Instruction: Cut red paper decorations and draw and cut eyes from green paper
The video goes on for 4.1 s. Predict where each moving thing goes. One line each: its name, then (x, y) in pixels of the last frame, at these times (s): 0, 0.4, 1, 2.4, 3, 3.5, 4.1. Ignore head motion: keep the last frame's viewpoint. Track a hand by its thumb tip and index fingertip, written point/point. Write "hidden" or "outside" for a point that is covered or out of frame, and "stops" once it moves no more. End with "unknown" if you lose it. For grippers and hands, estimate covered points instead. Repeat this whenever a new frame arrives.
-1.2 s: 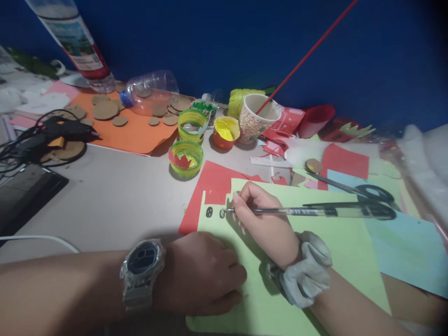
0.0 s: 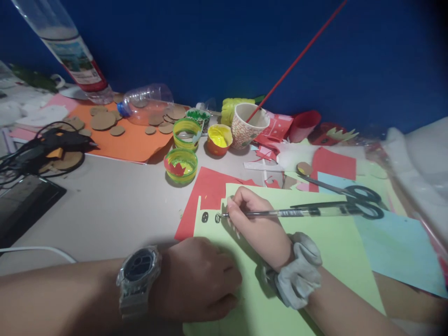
clear pen with black cap: (281, 214) (281, 212) (282, 213) (283, 213) (283, 214) (282, 213) (294, 211)
right hand: (230, 202)/(240, 215) (230, 202)/(241, 216) (230, 201)/(242, 215) (228, 200)/(241, 215) (228, 201)/(240, 215) (231, 200)/(242, 214) (246, 186)/(247, 206)

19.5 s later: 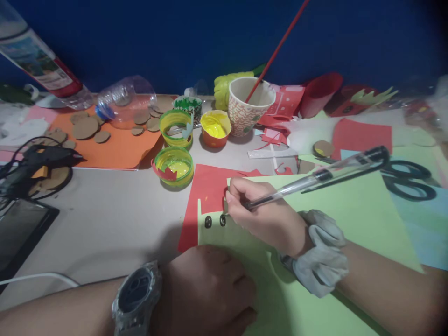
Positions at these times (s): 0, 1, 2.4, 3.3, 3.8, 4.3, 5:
clear pen with black cap: (289, 189) (290, 191) (290, 188) (287, 191) (292, 197) (288, 181) (293, 220)
left hand: (255, 311)/(236, 299) (256, 310)/(238, 300) (255, 311)/(236, 300) (255, 311)/(235, 299) (253, 311)/(236, 300) (255, 312)/(235, 300) (251, 305)/(234, 286)
right hand: (229, 200)/(245, 208) (228, 199)/(243, 209) (230, 199)/(245, 208) (229, 202)/(246, 208) (229, 206)/(247, 212) (237, 176)/(245, 200) (224, 196)/(228, 203)

